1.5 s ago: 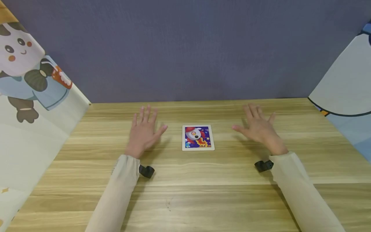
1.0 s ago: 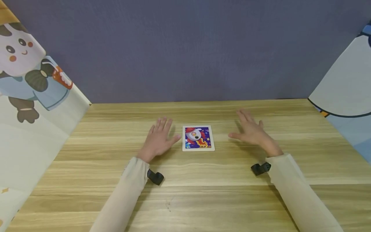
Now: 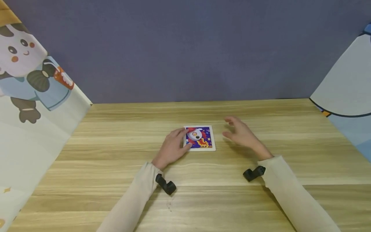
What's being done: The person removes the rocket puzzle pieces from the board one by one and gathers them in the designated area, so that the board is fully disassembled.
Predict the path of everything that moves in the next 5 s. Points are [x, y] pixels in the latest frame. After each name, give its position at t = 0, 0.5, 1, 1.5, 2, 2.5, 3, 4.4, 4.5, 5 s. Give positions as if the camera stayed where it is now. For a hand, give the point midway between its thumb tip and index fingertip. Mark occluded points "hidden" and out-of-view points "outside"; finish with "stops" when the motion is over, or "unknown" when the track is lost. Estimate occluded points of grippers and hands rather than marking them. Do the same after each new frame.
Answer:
right hand: [226, 126] [215, 127] [207, 129] [200, 130] [195, 132] [193, 132] [193, 132] [194, 131] [194, 131] [194, 128]

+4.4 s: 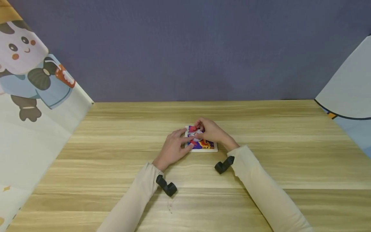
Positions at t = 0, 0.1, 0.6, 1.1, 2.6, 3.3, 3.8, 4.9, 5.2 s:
red and purple corner puzzle piece: [193, 130] [193, 129] [193, 130] [199, 127] [223, 125] [223, 126] [223, 126] [219, 125] hidden
right hand: [196, 132] [196, 131] [196, 129] [202, 125] [228, 121] [227, 124] [227, 125] [221, 123] [215, 127]

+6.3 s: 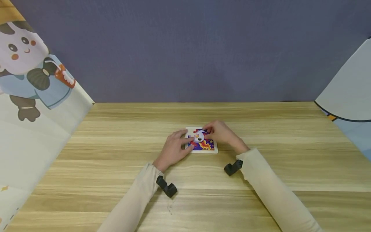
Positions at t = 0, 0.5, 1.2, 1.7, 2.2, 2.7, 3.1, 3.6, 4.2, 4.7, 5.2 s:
white, red and purple edge puzzle piece: [200, 131] [200, 131] [200, 131] [200, 131] [199, 131] [199, 131] [200, 128] [211, 127] [226, 128] [235, 128] [234, 123]
right hand: [205, 134] [204, 130] [203, 135] [203, 134] [203, 131] [204, 129] [206, 125] [216, 124] [232, 124] [241, 125] [239, 119]

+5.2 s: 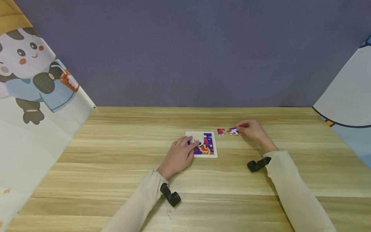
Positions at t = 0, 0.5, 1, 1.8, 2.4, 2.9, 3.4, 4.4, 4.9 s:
left hand: [198, 147] [199, 147] [200, 146] [202, 146] [203, 135] [200, 142] [199, 145] [204, 151] [211, 149]
right hand: [239, 128] [237, 131] [238, 131] [237, 130] [225, 121] [215, 129] [213, 134] [213, 139] [214, 135]

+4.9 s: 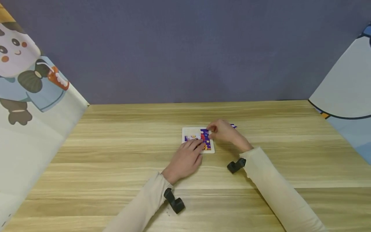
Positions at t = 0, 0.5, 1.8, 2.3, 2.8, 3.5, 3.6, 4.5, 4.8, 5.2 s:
purple starry corner puzzle piece: [205, 132] [206, 128] [205, 128] [206, 127] [211, 129] [223, 125] [225, 125] [245, 121] [245, 121] [244, 125]
right hand: [209, 134] [210, 130] [208, 126] [210, 125] [215, 125] [227, 121] [229, 121] [249, 118] [250, 118] [249, 121]

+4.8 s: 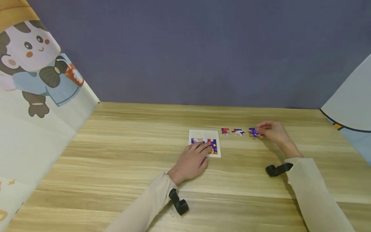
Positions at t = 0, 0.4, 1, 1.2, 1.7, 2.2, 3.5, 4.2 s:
right hand: [259, 128] [258, 132] [254, 135] [254, 135] [254, 135] [247, 134] [216, 146] [216, 147]

